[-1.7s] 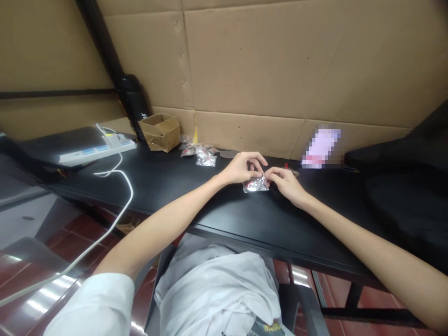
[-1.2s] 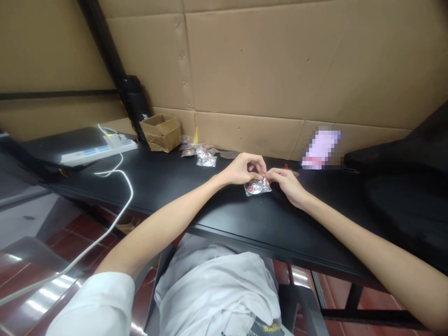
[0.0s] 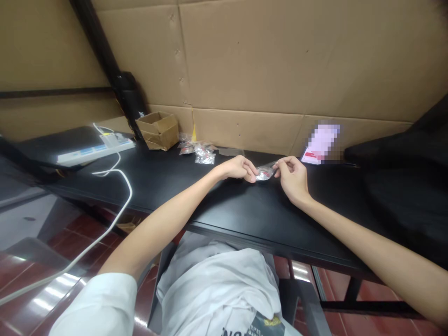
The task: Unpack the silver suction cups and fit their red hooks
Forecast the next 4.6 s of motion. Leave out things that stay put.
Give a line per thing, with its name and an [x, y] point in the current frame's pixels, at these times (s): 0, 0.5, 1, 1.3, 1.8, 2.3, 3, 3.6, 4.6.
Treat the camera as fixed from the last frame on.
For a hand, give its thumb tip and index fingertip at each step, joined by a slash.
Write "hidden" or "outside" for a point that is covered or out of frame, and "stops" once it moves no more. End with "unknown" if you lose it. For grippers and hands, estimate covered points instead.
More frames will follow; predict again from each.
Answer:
clear plastic bag: [263, 173] [262, 172] [258, 171] [257, 170] [257, 182] [257, 184] [256, 182] [257, 181] [260, 163]
left hand: [254, 184]/[258, 176] [249, 179]/[260, 177] [241, 169]/[251, 168] [248, 169]/[250, 161] [248, 170]/[256, 170] [251, 170]/[254, 169] [253, 166]/[254, 168] [252, 170]/[249, 171] [256, 152]/[258, 152]
right hand: [278, 160]/[278, 165] [275, 161]/[276, 166] [274, 166]/[271, 166] [267, 178]/[264, 177] [269, 170]/[263, 168] [264, 173]/[265, 174] [265, 170]/[267, 172] [263, 172]/[268, 167] [263, 167]/[263, 167]

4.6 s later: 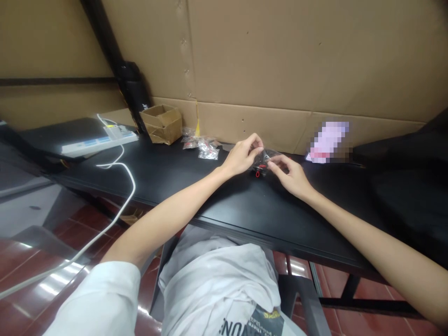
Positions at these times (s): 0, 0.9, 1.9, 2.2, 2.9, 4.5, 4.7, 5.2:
clear plastic bag: [265, 160] [281, 147] [237, 148] [240, 149] [258, 153] stops
silver suction cup with red hook: [260, 170] [260, 174] [260, 174] [260, 174] [260, 174] [260, 174] [260, 174] [276, 177]
left hand: [262, 148]/[263, 148] [262, 156]/[259, 150] [234, 146]/[231, 147] [241, 145]/[238, 144] [249, 154]/[253, 152] [251, 157]/[255, 154] [251, 157]/[255, 154] [243, 148]/[247, 146]
right hand: [267, 164]/[267, 164] [278, 156]/[276, 153] [271, 163]/[267, 158] [271, 164]/[266, 159] [263, 173]/[257, 172] [321, 149]/[318, 140] [323, 150]/[322, 142] [277, 170]/[276, 168]

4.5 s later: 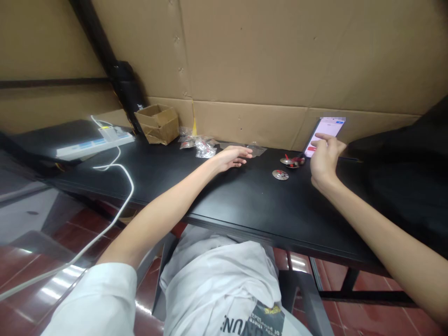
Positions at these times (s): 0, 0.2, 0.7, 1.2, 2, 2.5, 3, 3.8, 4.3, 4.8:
clear plastic bag: [255, 150] [255, 150] [252, 151] [252, 150] [262, 154] [249, 138] [239, 146] stops
silver suction cup with red hook: [280, 175] [280, 175] [274, 174] [281, 170] hidden hidden hidden [310, 167] stops
clear plastic bag: [205, 150] [205, 150] [205, 150] [205, 150] [205, 150] [205, 150] [205, 149] [249, 170] [256, 165] [261, 167]
left hand: [249, 155]/[253, 152] [249, 155]/[253, 152] [241, 146]/[245, 144] [233, 154]/[236, 148] [255, 164]/[259, 164] [237, 148]/[247, 146] [219, 151]/[211, 136] [261, 155]/[254, 160] [263, 149]/[259, 153] [262, 157]/[263, 155]
right hand: [318, 144]/[315, 136] [321, 146]/[319, 138] [275, 167]/[274, 165] [278, 162]/[276, 158] [288, 166]/[281, 160] [281, 163]/[284, 160] [280, 165]/[279, 162] [259, 173]/[256, 171] [267, 162]/[266, 166] [267, 161]/[266, 165]

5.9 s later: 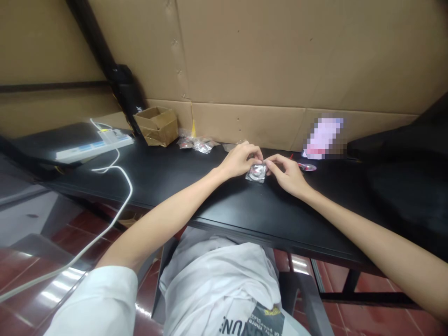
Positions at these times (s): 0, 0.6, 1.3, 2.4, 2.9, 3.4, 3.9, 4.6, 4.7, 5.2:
clear plastic bag: [256, 172] [255, 173] [264, 174] [265, 164] [265, 158] [264, 161] [299, 124] [232, 137] [236, 136] [239, 148]
pair of silver suction cups with red hooks: [257, 171] [256, 172] [265, 175] [264, 165] [262, 162] [258, 164] [257, 168] [252, 168] [252, 168] [270, 164]
left hand: [260, 161]/[261, 162] [261, 161]/[262, 163] [266, 171]/[263, 170] [267, 150]/[258, 153] [257, 153]/[244, 145] [246, 169]/[250, 155] [249, 154]/[251, 153] [232, 143]/[228, 137] [232, 144]/[229, 140] [232, 145]/[226, 131]
right hand: [265, 162]/[264, 166] [262, 167]/[262, 163] [265, 165]/[267, 167] [266, 159]/[266, 171] [270, 156]/[272, 171] [275, 153]/[279, 168] [310, 145]/[300, 145] [257, 177]/[250, 161] [257, 179]/[248, 168] [272, 157]/[269, 158]

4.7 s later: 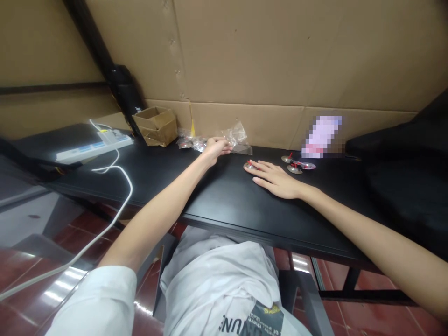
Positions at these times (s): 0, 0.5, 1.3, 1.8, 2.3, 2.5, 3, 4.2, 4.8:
clear plastic bag: [234, 135] [236, 147] stops
pair of silver suction cups with red hooks: [251, 167] [269, 163] [274, 163] [277, 163] [279, 163] [279, 163] [279, 163] hidden hidden
clear bag of suction cups: [199, 146] [199, 146] hidden hidden [210, 145] [240, 162] [252, 168] [261, 181] [254, 176]
left hand: [230, 144]/[228, 139] [231, 144]/[225, 131] [220, 144]/[218, 131] [207, 144]/[207, 141] [220, 125]/[214, 124] [243, 139]/[239, 136] [252, 179]/[257, 159] [261, 186]/[273, 167] [257, 166]/[269, 162]
right hand: [256, 178]/[247, 167] [271, 156]/[268, 157] [275, 168]/[277, 160] [273, 168]/[275, 156] [270, 166]/[271, 155] [265, 164]/[263, 153] [260, 176]/[255, 158] [266, 169]/[262, 172] [258, 174]/[260, 171]

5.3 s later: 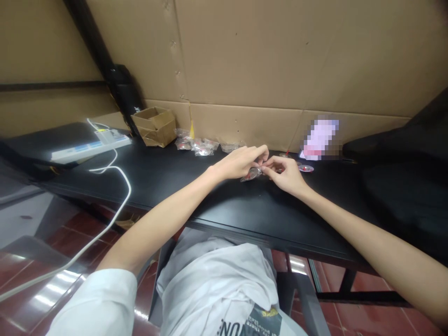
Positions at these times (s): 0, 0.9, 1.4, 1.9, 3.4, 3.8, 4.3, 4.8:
clear bag of suction cups: [253, 174] [257, 166] [256, 168] [257, 169] [256, 163] [256, 154] [257, 159] [268, 162]
left hand: [256, 165]/[266, 162] [258, 164]/[262, 166] [261, 166]/[260, 169] [260, 165]/[261, 168] [254, 142]/[249, 144] [242, 145]/[243, 142] [242, 156]/[240, 151] [245, 158]/[245, 155]
right hand: [259, 167]/[262, 170] [265, 162]/[264, 162] [259, 165]/[262, 171] [261, 163]/[263, 173] [260, 163]/[264, 172] [266, 157]/[267, 167] [266, 159]/[269, 167] [278, 147]/[283, 161]

